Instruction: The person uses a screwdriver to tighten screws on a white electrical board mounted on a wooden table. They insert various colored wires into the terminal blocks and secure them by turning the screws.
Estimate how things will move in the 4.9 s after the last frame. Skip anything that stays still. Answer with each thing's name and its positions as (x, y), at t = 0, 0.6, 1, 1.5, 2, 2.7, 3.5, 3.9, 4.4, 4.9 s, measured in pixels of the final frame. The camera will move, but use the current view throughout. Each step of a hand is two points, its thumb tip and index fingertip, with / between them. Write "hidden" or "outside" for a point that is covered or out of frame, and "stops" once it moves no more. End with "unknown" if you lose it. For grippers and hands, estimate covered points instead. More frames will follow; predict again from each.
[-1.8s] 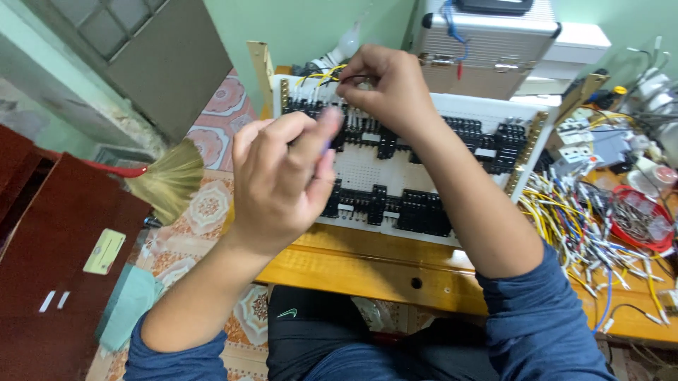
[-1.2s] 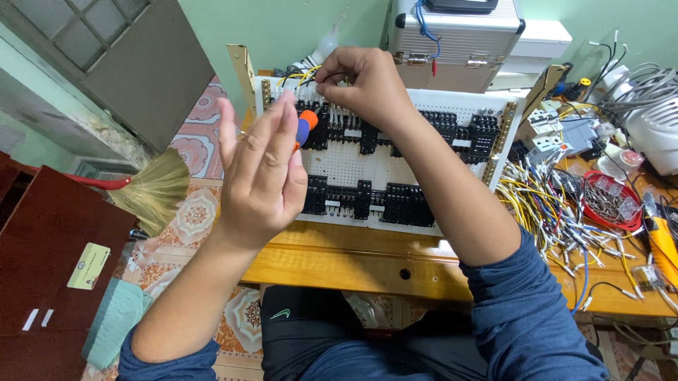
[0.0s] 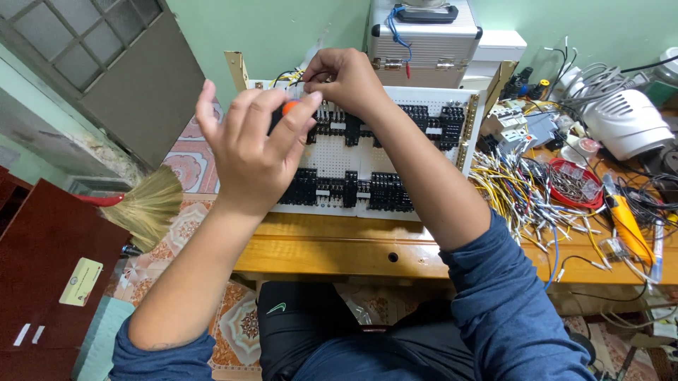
orange and purple screwdriver: (288, 109) (303, 111) (301, 111) (295, 108) (299, 111) (308, 106) (348, 110) (337, 117) (344, 119) (351, 121)
black jumper wire: (321, 74) (320, 76) (325, 76) (321, 74) (322, 72) (341, 67) (340, 63) (334, 61) (331, 69) (325, 65)
left hand: (307, 116)/(309, 96) (308, 113)/(305, 76) (304, 109)/(303, 80) (288, 108)/(299, 87) (293, 113)/(297, 87) (303, 117)/(293, 91) (341, 138)/(330, 115) (336, 136)/(324, 110) (342, 133)/(363, 103) (353, 129)/(358, 95)
right hand: (311, 88)/(305, 81) (311, 88)/(308, 83) (307, 85)/(311, 81) (309, 86)/(309, 82) (307, 85)/(307, 80) (380, 57)/(378, 58) (361, 89)/(364, 81) (351, 87)/(357, 80) (361, 92)/(355, 84) (355, 89)/(352, 83)

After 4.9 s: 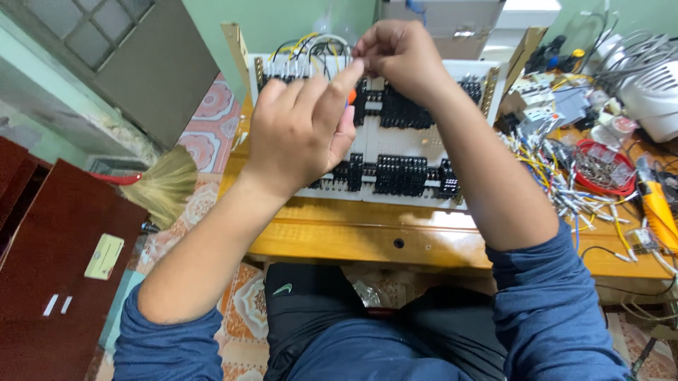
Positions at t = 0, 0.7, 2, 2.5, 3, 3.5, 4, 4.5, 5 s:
orange and purple screwdriver: (351, 96) (344, 92) (358, 86) (356, 84) (358, 87) (360, 91) (323, 92) (281, 73) (312, 22)
black jumper wire: (328, 35) (326, 37) (330, 38) (329, 34) (333, 33) (337, 31) (336, 35) (335, 34) (345, 35)
left hand: (353, 106)/(357, 67) (356, 95)/(340, 41) (368, 91)/(352, 41) (354, 87)/(352, 36) (383, 93)/(367, 60) (375, 85)/(365, 48) (315, 103)/(303, 82) (245, 40)/(208, 1) (319, 11)/outside

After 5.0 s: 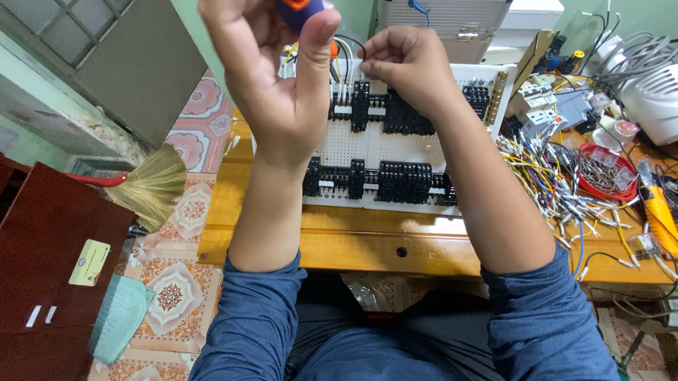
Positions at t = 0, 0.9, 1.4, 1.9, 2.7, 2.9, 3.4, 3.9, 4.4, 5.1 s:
orange and purple screwdriver: (318, 30) (354, 34) (370, 98) (365, 87) (367, 76) (376, 102) (368, 115) (367, 87) (372, 91) (380, 74)
left hand: (327, 18)/outside (367, 30)/(346, 8) (387, 111)/(398, 88) (373, 106)/(382, 99) (388, 111)/(395, 96) (382, 106)/(401, 94) (388, 125)/(393, 110) (397, 131)/(396, 119) (395, 111)/(398, 112) (381, 91)/(405, 88)
right hand: (359, 68)/(361, 57) (363, 70)/(371, 62) (371, 67)/(375, 60) (370, 69)/(363, 60) (369, 68)/(365, 59) (369, 66)/(365, 58) (372, 68)/(363, 59) (372, 69)/(369, 59) stops

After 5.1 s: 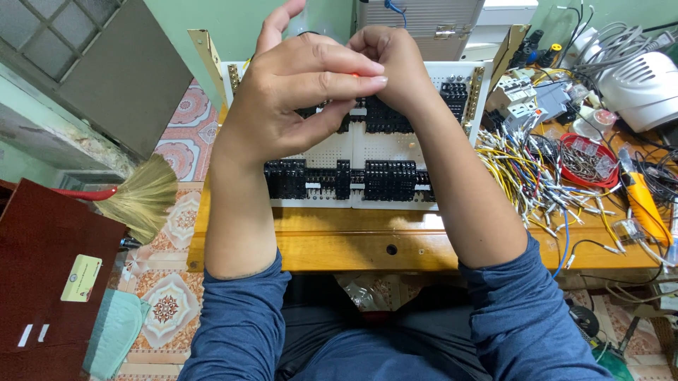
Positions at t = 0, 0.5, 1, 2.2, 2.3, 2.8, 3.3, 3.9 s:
orange and purple screwdriver: (355, 76) (349, 89) (344, 102) (350, 98) hidden hidden hidden (333, 99)
left hand: (357, 93)/(379, 89) (369, 102)/(378, 94) (373, 109)/(373, 90) (362, 110)/(376, 113) (349, 105)/(377, 108) (341, 99)/(375, 95) (358, 93)/(377, 83) (350, 107)/(364, 80)

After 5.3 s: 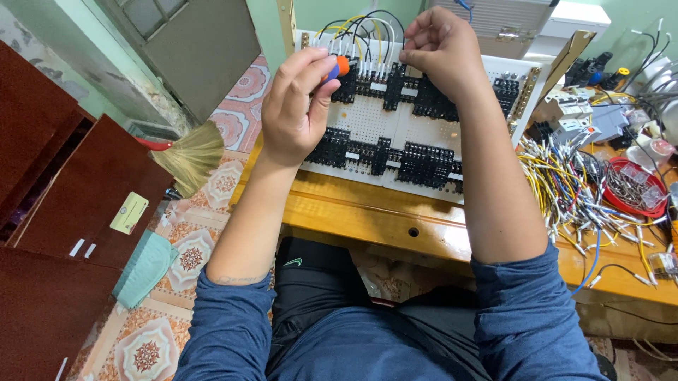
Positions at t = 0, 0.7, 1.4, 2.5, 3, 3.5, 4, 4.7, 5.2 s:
orange and purple screwdriver: (338, 67) (344, 66) (350, 65) (348, 62) (262, 55) (246, 146) (275, 145) (273, 150) (270, 150)
left hand: (331, 82)/(328, 62) (360, 73)/(358, 42) (359, 62)/(344, 15) (354, 61)/outside (229, 90)/(210, 55) (269, 146)/(268, 139) (289, 156)/(292, 149) (287, 164)/(285, 163) (287, 162)/(283, 159)
right hand: (403, 54)/(409, 37) (402, 55)/(409, 38) (402, 56)/(409, 38) (403, 56)/(411, 39) (408, 52)/(414, 37) (403, 54)/(410, 39) (485, 126)/(523, 101) (492, 155)/(529, 129) (534, 185)/(543, 182)

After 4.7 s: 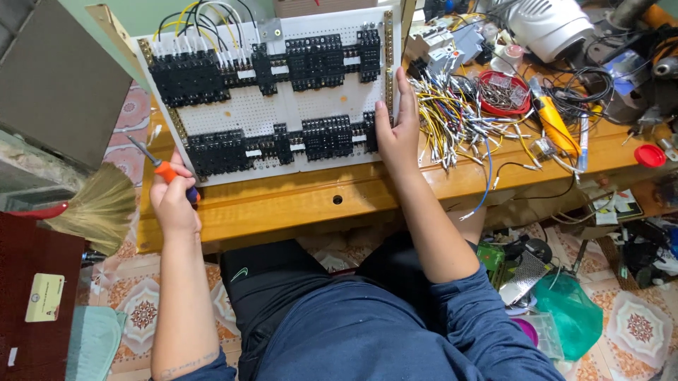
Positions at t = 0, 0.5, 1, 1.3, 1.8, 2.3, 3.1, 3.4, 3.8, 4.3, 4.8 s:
yellow wire with white ends: hidden hidden hidden (452, 97) (434, 68) (456, 58) (434, 66) (433, 74) (464, 60) (462, 3) (361, 58)
right hand: (379, 103)/(400, 68) (427, 119)/(433, 113) (432, 119)/(436, 117) (438, 99)/(444, 100) (437, 71)/(452, 70) (460, 67)/(456, 50) (434, 65)/(437, 66) (435, 75)/(436, 72) (475, 31)/(474, 34) (465, 13)/(459, 9) (367, 58)/(358, 55)

